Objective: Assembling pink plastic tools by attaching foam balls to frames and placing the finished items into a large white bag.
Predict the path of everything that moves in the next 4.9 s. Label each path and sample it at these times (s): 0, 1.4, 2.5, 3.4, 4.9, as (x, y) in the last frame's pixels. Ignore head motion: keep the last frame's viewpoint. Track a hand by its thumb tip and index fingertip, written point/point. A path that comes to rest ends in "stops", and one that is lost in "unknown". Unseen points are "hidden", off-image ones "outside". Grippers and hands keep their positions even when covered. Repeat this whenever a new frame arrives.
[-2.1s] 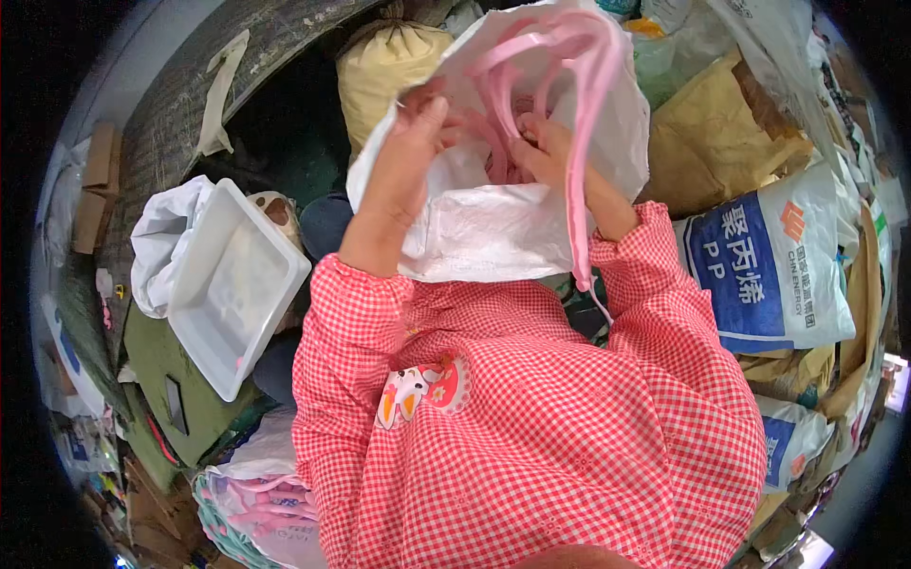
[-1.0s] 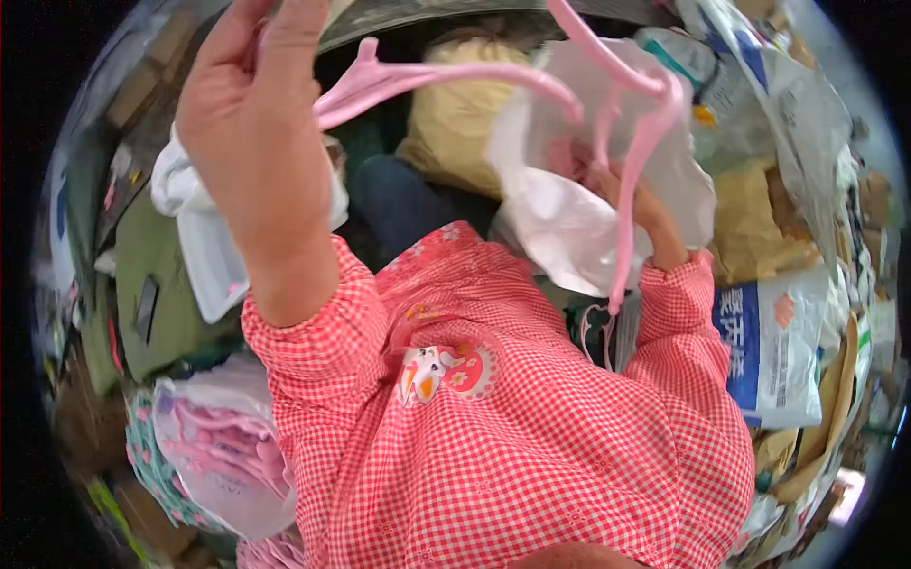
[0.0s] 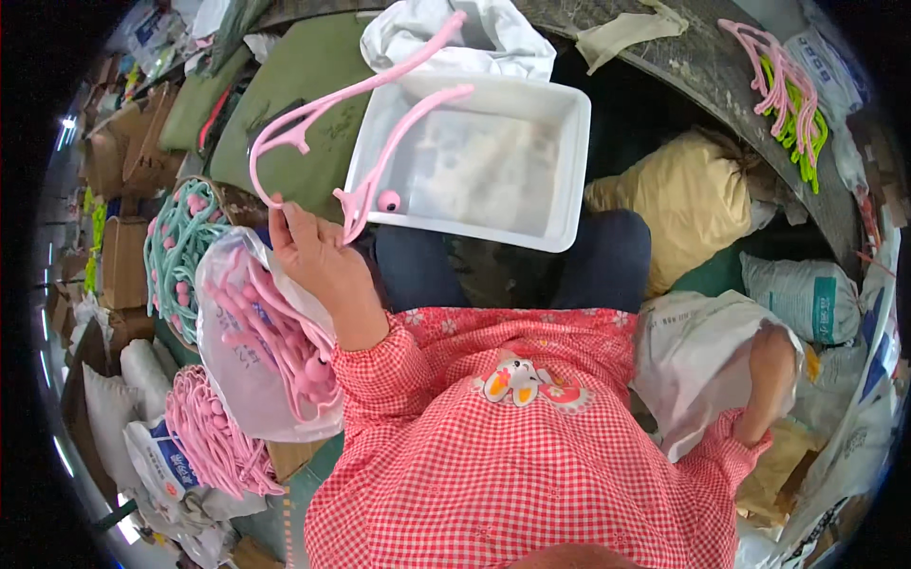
pink plastic U-shaped frame: (349, 121) (312, 228) (434, 156) stops
white woven bag: (705, 363) hidden (744, 388) stops
tan sack of pink foam balls: (680, 202) (680, 202) (687, 195) (648, 216) (655, 209)
left hand: (292, 204)/(289, 192) (271, 190)/(314, 153) (414, 111)/(411, 123) (324, 179)/(307, 157) (567, 306)/(576, 296)
right hand: (762, 333)/(761, 334) (388, 204)/(389, 241) (734, 210)/(733, 220) (731, 168)/(739, 171) (691, 181)/(700, 194)

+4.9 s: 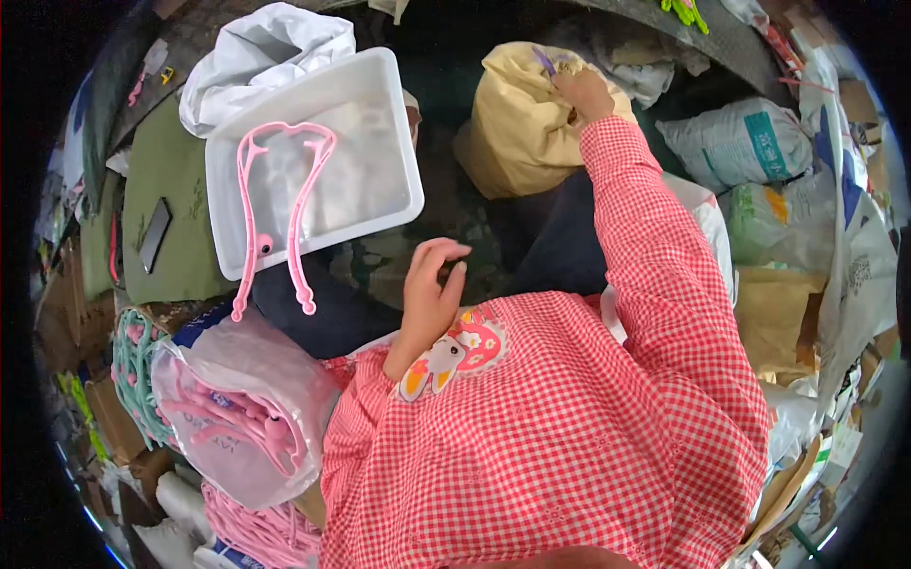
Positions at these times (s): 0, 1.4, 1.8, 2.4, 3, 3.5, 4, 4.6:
tan sack of pink foam balls: (534, 121) (516, 148) (514, 140) (513, 133) (513, 115) (509, 180) (510, 189) (518, 146)
left hand: (459, 267)/(463, 253) (487, 188)/(482, 173) (505, 198)/(479, 180) (480, 173)/(478, 184) (478, 133)/(479, 145) (476, 201)/(446, 177) (491, 219)/(476, 207) (481, 154)/(462, 146)
right hand: (554, 76)/(574, 85) (500, 181)/(510, 149) (502, 146)/(517, 128) (514, 114)/(527, 114) (538, 73)/(539, 73) (509, 172)/(513, 155) (528, 205)/(529, 183) (494, 110)/(507, 85)

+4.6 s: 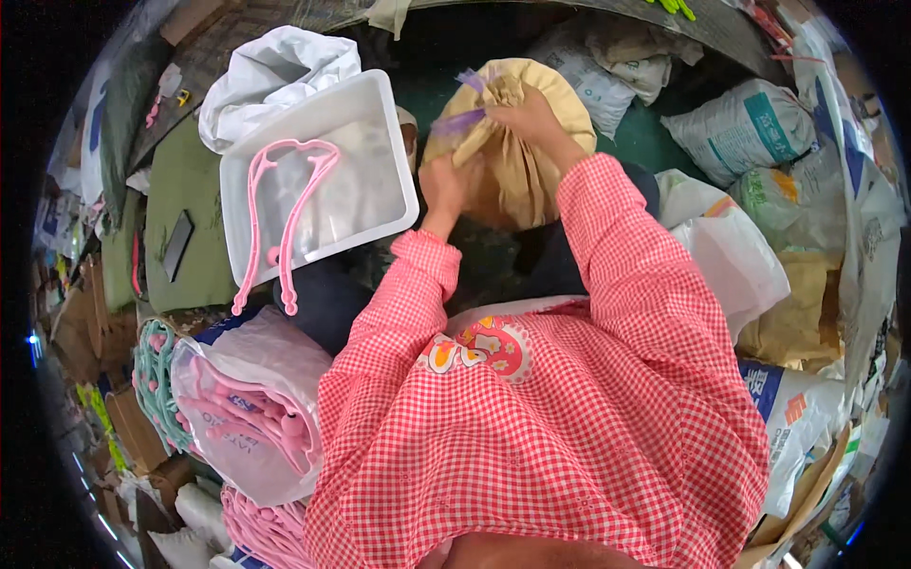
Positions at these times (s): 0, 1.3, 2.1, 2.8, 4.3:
tan sack of pink foam balls: (510, 142) (493, 148) (476, 130) stops
purple tie string: (463, 108) (463, 108) (463, 108) (463, 108) (427, 119)
left hand: (481, 157)/(463, 152) (531, 159)/(518, 160) (468, 170)/(453, 167) (462, 170)/(444, 147) (469, 139)/(460, 130)
right hand: (488, 114)/(500, 90) (560, 96)/(559, 91) (497, 72)/(497, 68) (467, 109)/(482, 88) (448, 116)/(451, 107)

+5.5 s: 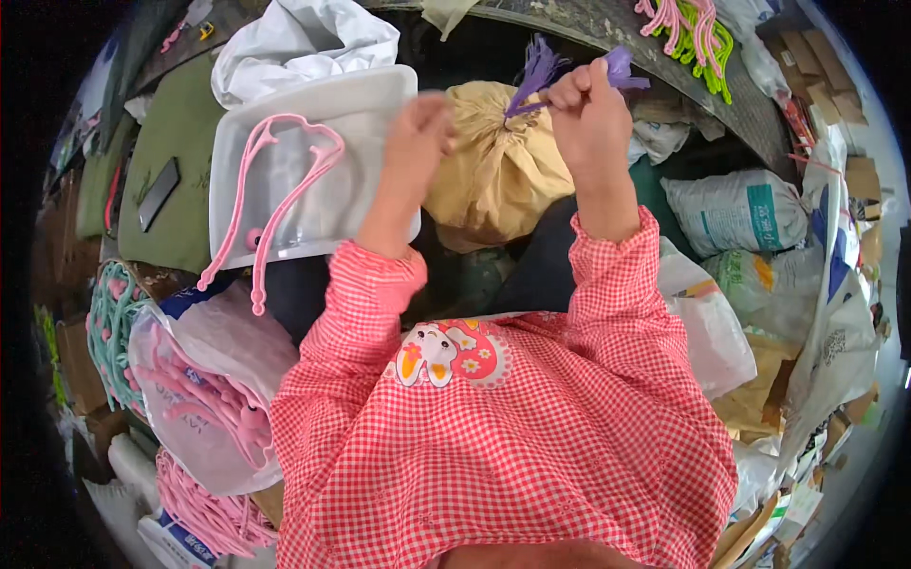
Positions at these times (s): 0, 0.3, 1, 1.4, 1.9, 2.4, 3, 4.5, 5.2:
tan sack of pink foam balls: (495, 168) (495, 168) (493, 156) (492, 155) (499, 159) (494, 157) (477, 158) (507, 175) (483, 159)
purple tie string: (548, 83) (535, 78) (518, 88) (489, 73) (487, 105) (486, 123) (534, 145) hidden (539, 175)
left hand: (440, 106)/(440, 97) (503, 117)/(499, 117) (499, 113)/(496, 119) (478, 111)/(480, 115) (484, 124)/(475, 120) (484, 126)/(475, 115) (508, 178)/(509, 165) (462, 132)/(456, 122) (406, 125)/(395, 101)
right hand: (587, 69)/(578, 92) (594, 28)/(589, 52) (529, 29)/(527, 32) (513, 72)/(515, 91) (520, 92)/(508, 99) (496, 114)/(488, 112) (554, 122)/(545, 128) (587, 433)/(577, 424) (538, 130)/(538, 116)

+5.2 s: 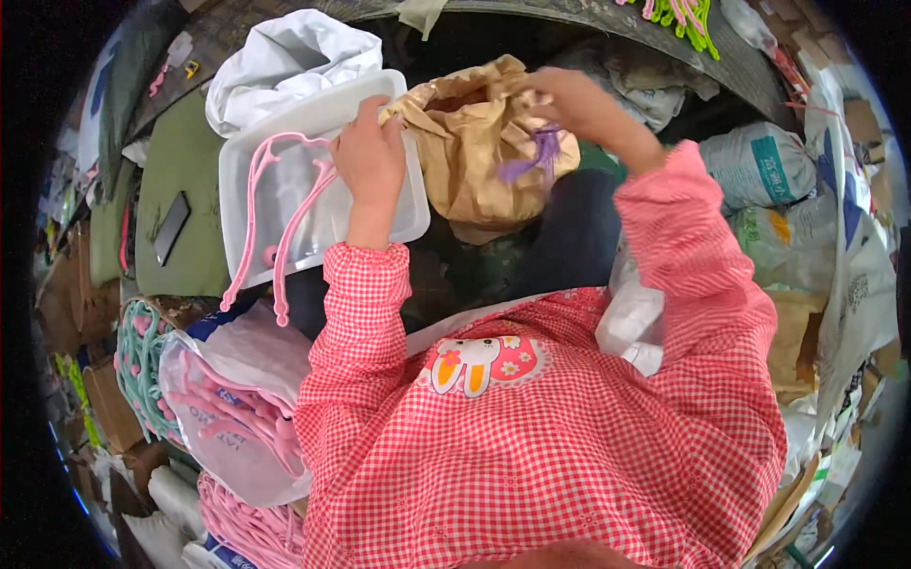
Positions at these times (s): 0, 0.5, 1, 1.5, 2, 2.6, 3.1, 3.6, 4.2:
tan sack of pink foam balls: (481, 145) (484, 139) (473, 153) (487, 150) (507, 130) (490, 141) (503, 138) stops
purple tie string: (538, 154) (545, 172) outside hidden hidden hidden hidden hidden hidden
left hand: (401, 124)/(387, 102) (526, 170)/(525, 158) outside (379, 297)/(365, 265) (502, 158)/(476, 147) (465, 87)/(445, 53) (482, 94)/(454, 92) (472, 60)/(470, 79) (530, 82)/(507, 71)
right hand: (530, 109)/(528, 96) (544, 91)/(530, 76) (532, 72)/(528, 73) (493, 120)/(492, 99) (557, 201)/(565, 183) (522, 112)/(535, 103) (578, 114)/(568, 117) (561, 137)/(563, 135) (535, 120)/(538, 129)

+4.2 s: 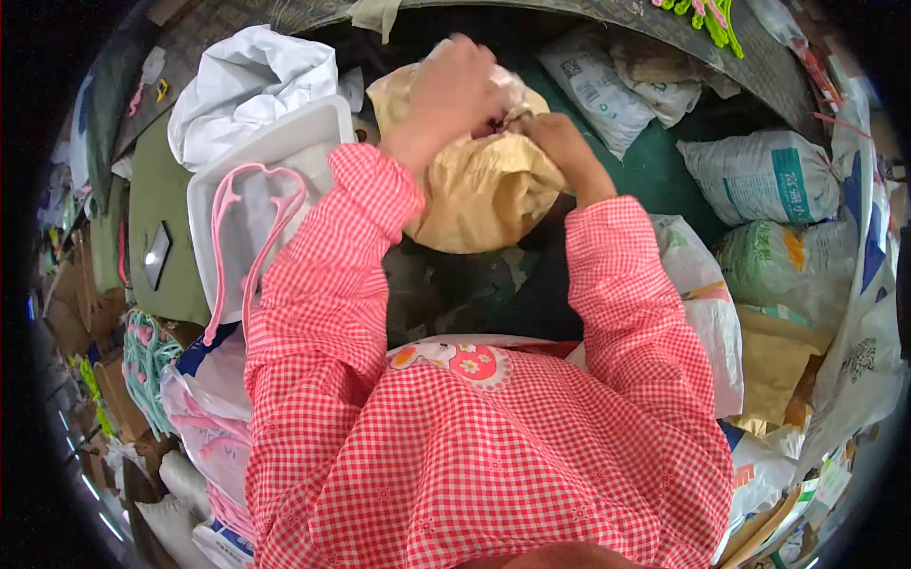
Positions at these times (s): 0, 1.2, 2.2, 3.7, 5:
tan sack of pink foam balls: (470, 159) (457, 165) (467, 175) stops
white plastic tray: (268, 202) (268, 202) (268, 202) (268, 202) (273, 225)
left hand: (500, 90)/(475, 77) (452, 246)/(401, 214) (435, 208)/(380, 194) (395, 219)/(406, 211) (266, 252)/(214, 217)
right hand: (516, 127)/(520, 135) (460, 102)/(458, 82) (446, 131)/(438, 110) (526, 240)/(517, 227) (363, 238)/(370, 218)

